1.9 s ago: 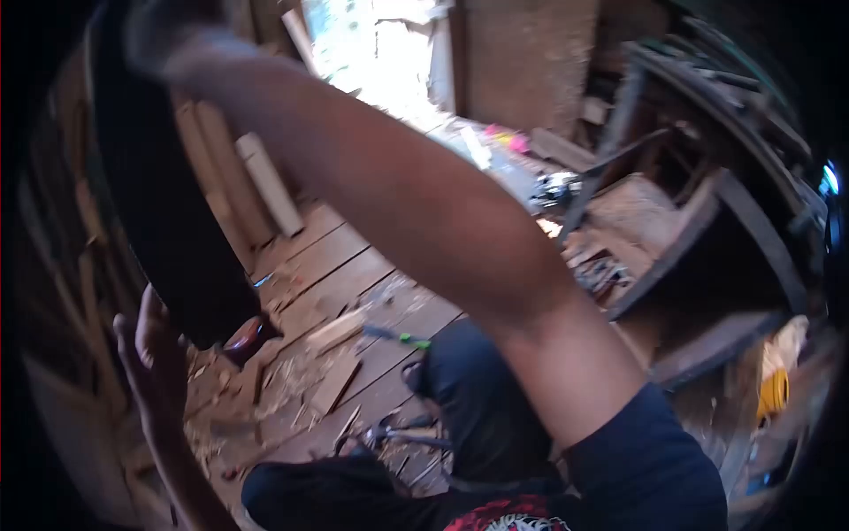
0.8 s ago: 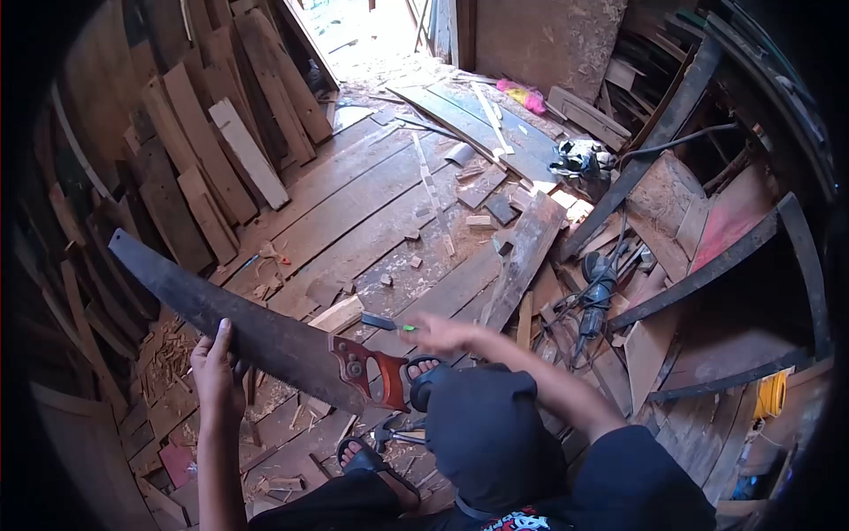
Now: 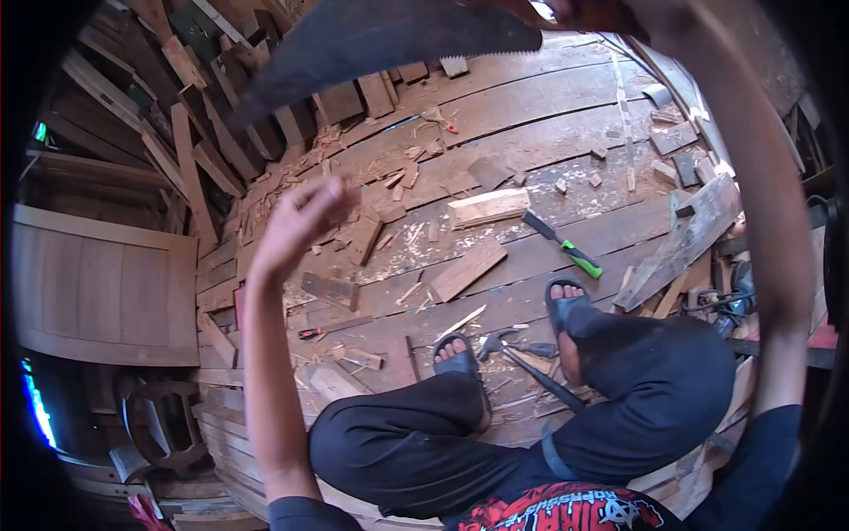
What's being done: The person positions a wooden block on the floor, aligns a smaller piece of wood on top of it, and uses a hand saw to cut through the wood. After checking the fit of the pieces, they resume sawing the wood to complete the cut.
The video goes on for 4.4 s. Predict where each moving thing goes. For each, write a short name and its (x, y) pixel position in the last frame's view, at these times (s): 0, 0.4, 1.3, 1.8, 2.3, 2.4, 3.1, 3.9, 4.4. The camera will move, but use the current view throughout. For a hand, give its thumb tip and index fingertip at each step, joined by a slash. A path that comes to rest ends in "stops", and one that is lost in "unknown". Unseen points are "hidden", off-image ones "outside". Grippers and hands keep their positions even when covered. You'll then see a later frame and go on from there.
hand saw with red-brown handle: (424, 29) (531, 123) (560, 127) (566, 134) (559, 130) (562, 129) (518, 122) (360, 111) (390, 131)
wide flat wooden block: (340, 385) (340, 385) (337, 341) (402, 295) (398, 303) (398, 303) (397, 279) (456, 275) (434, 279)
smaller wood piece with pencil lines: (467, 269) (467, 269) (467, 269) (467, 269) (465, 268) (468, 267) (406, 280) (461, 284) (403, 265)
left hand: (338, 188)/(344, 181) (397, 386)/(384, 376) (364, 359)/(329, 350) (418, 318)/(382, 290) (461, 301)/(446, 264) (462, 296)/(445, 264) (411, 307)/(380, 293) (451, 312)/(437, 266) (429, 283)/(389, 269)
right hand: outside/(527, 3) (557, 64)/(565, 66) (593, 67)/(618, 81) (608, 68)/(627, 83) (599, 62)/(620, 78) (599, 62)/(620, 78) (543, 83)/(555, 58) (375, 98)/(400, 88) (407, 135)/(428, 141)

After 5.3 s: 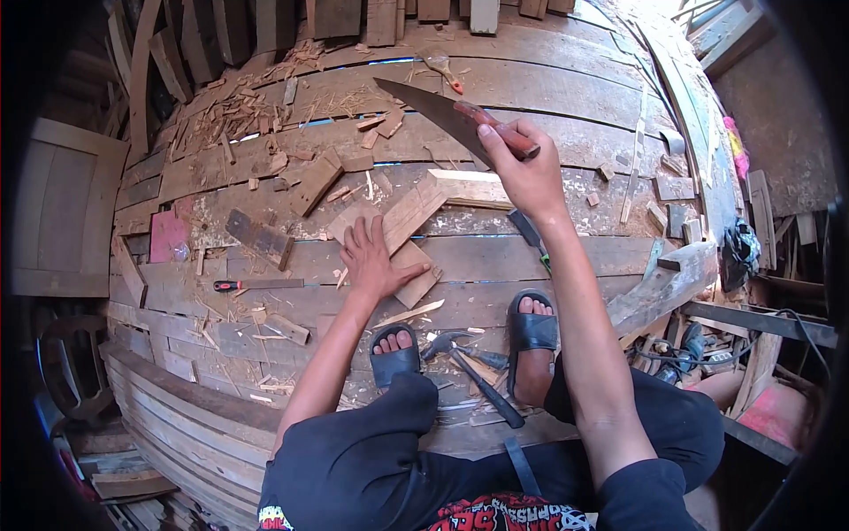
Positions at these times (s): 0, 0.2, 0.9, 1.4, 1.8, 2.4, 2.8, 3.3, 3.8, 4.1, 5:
hand saw with red-brown handle: (455, 118) (455, 119) (448, 144) (458, 149) (479, 171) (501, 200) (515, 199) (512, 197) (519, 196) (518, 194) (481, 202)
wide flat wooden block: (391, 258) (391, 257) (385, 254) (392, 253) (398, 265) (410, 241) (415, 253) (411, 261) (414, 268) (414, 270) (412, 274)
smaller wood piece with pencil lines: (405, 216) (404, 217) (421, 257) (426, 247) (432, 267) (422, 274) (400, 272) (424, 237) (421, 325) (425, 323) (409, 253)
left hand: (416, 261)/(378, 215) (423, 255)/(372, 219) (411, 290)/(394, 238) (419, 276)/(399, 231) (433, 299)/(402, 247) (394, 294)/(395, 243) (383, 287)/(383, 238) (413, 288)/(397, 229) (421, 283)/(433, 281) (410, 307)/(423, 279) (402, 282)/(363, 261)
right hand: (482, 130)/(495, 148) (484, 132)/(498, 153) (476, 167)/(492, 190) (483, 181)/(493, 202) (503, 230)/(509, 245) (539, 261)/(541, 277) (549, 257)/(552, 276) (542, 255)/(545, 272) (555, 251)/(555, 268) (554, 254)/(553, 272) (527, 273)/(553, 276)

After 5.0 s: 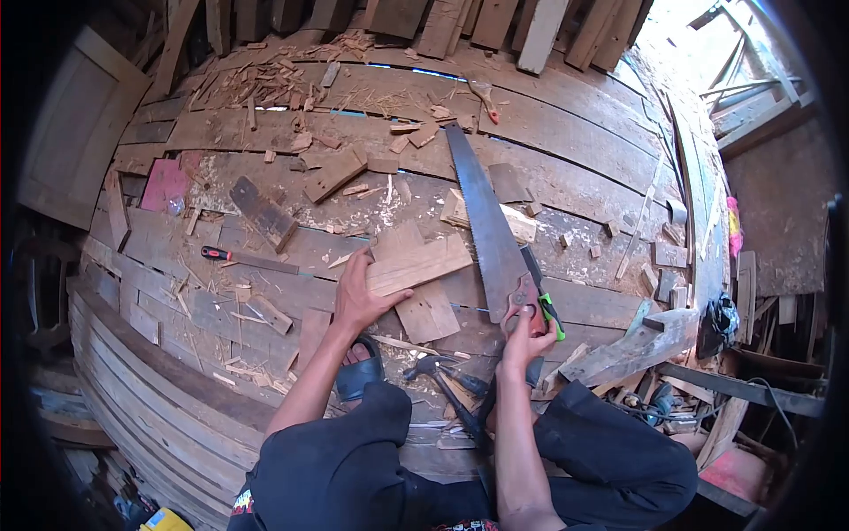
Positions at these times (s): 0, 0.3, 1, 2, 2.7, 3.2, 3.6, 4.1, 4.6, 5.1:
hand saw with red-brown handle: (491, 232) (488, 225) (487, 224) (487, 224) (487, 224) (487, 224) (487, 224) (483, 227) (514, 233) (536, 221)
wide flat wooden block: (417, 289) (417, 289) (404, 282) (413, 285) (414, 260) stops
smaller wood piece with pencil lines: (419, 265) (416, 267) (413, 257) (439, 285) (433, 296) (438, 296) (446, 297) stops
left hand: (406, 292)/(370, 263) (406, 292)/(371, 262) (397, 281)/(370, 245) (414, 305)/(398, 266) (413, 316)/(396, 281) (417, 330)/(383, 269) (341, 390)/(299, 357) (303, 405)/(279, 391) (293, 373)/(283, 361) (329, 351)/(320, 339)
right hand: (527, 308)/(548, 316) (505, 309)/(544, 300) (415, 304)/(433, 286) (424, 317)/(435, 300) (461, 296)/(478, 259) (457, 293)/(487, 251) (540, 281)/(568, 278) (514, 318)/(537, 319) (568, 294)/(564, 290) (620, 256)/(608, 270)

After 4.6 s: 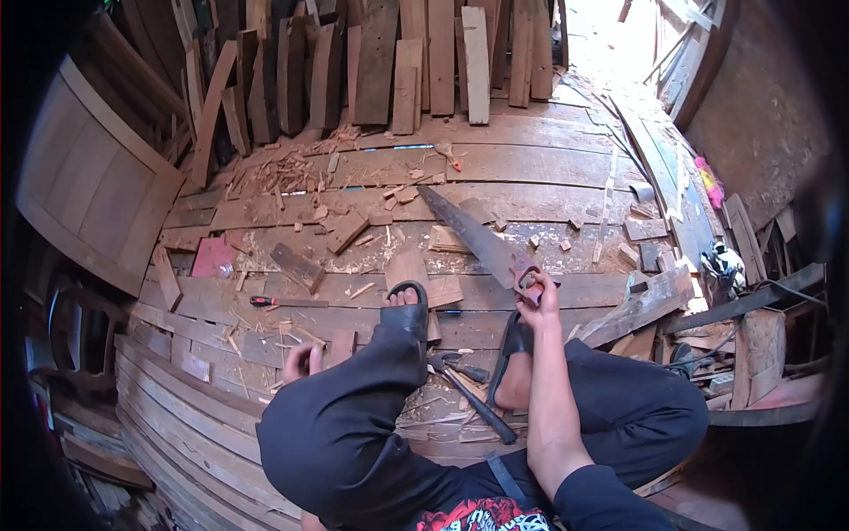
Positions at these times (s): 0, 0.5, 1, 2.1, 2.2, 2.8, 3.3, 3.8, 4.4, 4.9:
hand saw with red-brown handle: (488, 247) (494, 228) (489, 242) (460, 306) (461, 307) (452, 295) (454, 298) (460, 320) (450, 288) (450, 292)
left hand: (319, 346)/(313, 339) (342, 319)/(337, 313) (443, 306)/(435, 278) (440, 305)/(434, 282) (439, 305)/(435, 282) (440, 305)/(434, 282) (440, 305)/(433, 283) (440, 303)/(434, 284) (441, 306)/(434, 283) (441, 298)/(429, 276)
right hand: (531, 272)/(529, 272) (549, 222)/(541, 234) (514, 260)/(515, 267) (466, 363)/(475, 373) (465, 365)/(475, 375) (453, 346)/(457, 350) (457, 350)/(461, 356) (461, 363)/(462, 363) (456, 340)/(459, 346) (462, 345)/(464, 351)

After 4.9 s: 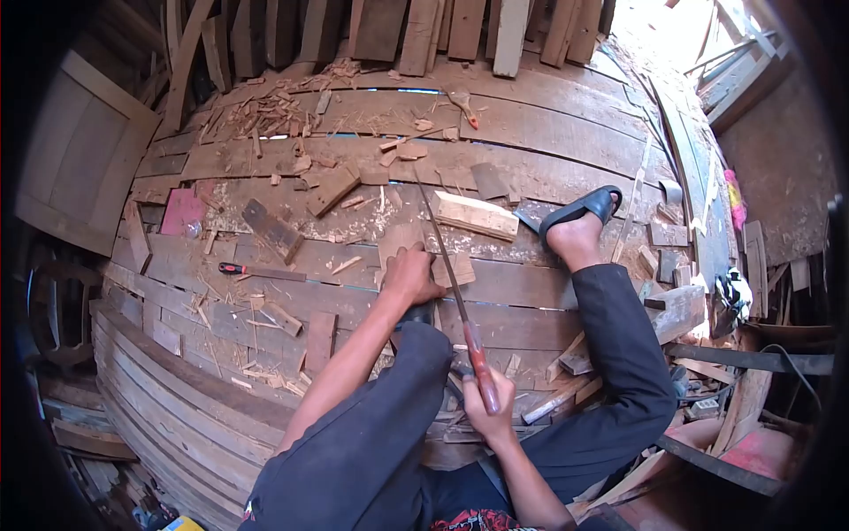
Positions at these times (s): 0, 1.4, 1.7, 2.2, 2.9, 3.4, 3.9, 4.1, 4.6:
hand saw with red-brown handle: (454, 285) (450, 279) (450, 276) (454, 272) (452, 270) (456, 280) (461, 313) (449, 258) (455, 270)
right hand: (468, 372)/(469, 377) (462, 357)/(463, 359) (460, 358)/(464, 362) (460, 357)/(462, 354) (462, 355)/(464, 355) (471, 363)/(472, 361) (472, 396)/(472, 377) (463, 346)/(467, 346) (468, 355)/(472, 357)

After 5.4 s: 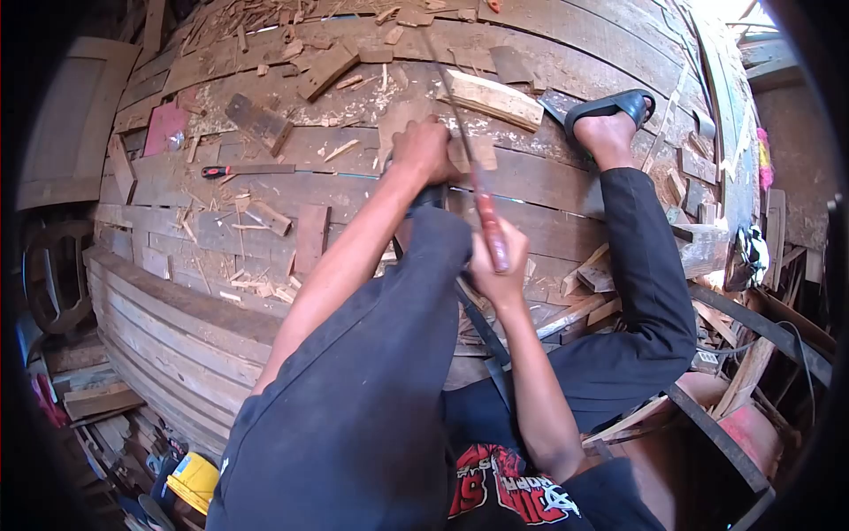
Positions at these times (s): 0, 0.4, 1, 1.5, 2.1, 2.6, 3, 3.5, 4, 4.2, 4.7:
hand saw with red-brown handle: (467, 149) (480, 140) (451, 120) (446, 103) (437, 100) (437, 96) (452, 136) (453, 145) (446, 122) (469, 173) (459, 120)
smaller wood piece with pencil lines: (458, 155) (464, 160) (444, 135) (437, 128) (435, 127) (435, 125) (436, 127) (434, 121) (434, 123) (435, 125) (447, 139)
left hand: (457, 176)/(445, 145) (460, 181)/(449, 152) (444, 151)/(430, 124) (437, 151)/(420, 119) (437, 149)/(417, 117) (435, 149)/(419, 118) (433, 149)/(419, 119) (431, 146)/(417, 117) (432, 146)/(418, 119) (430, 146)/(418, 119) (437, 157)/(431, 123)
right hand: (478, 236)/(481, 240) (475, 229)/(488, 246) (453, 198)/(465, 215) (458, 188)/(467, 203) (446, 180)/(452, 192) (452, 175)/(459, 183) (458, 237)/(475, 255) (471, 245)/(487, 262) (469, 214)/(480, 226) (492, 274)/(503, 284) (469, 214)/(483, 231)

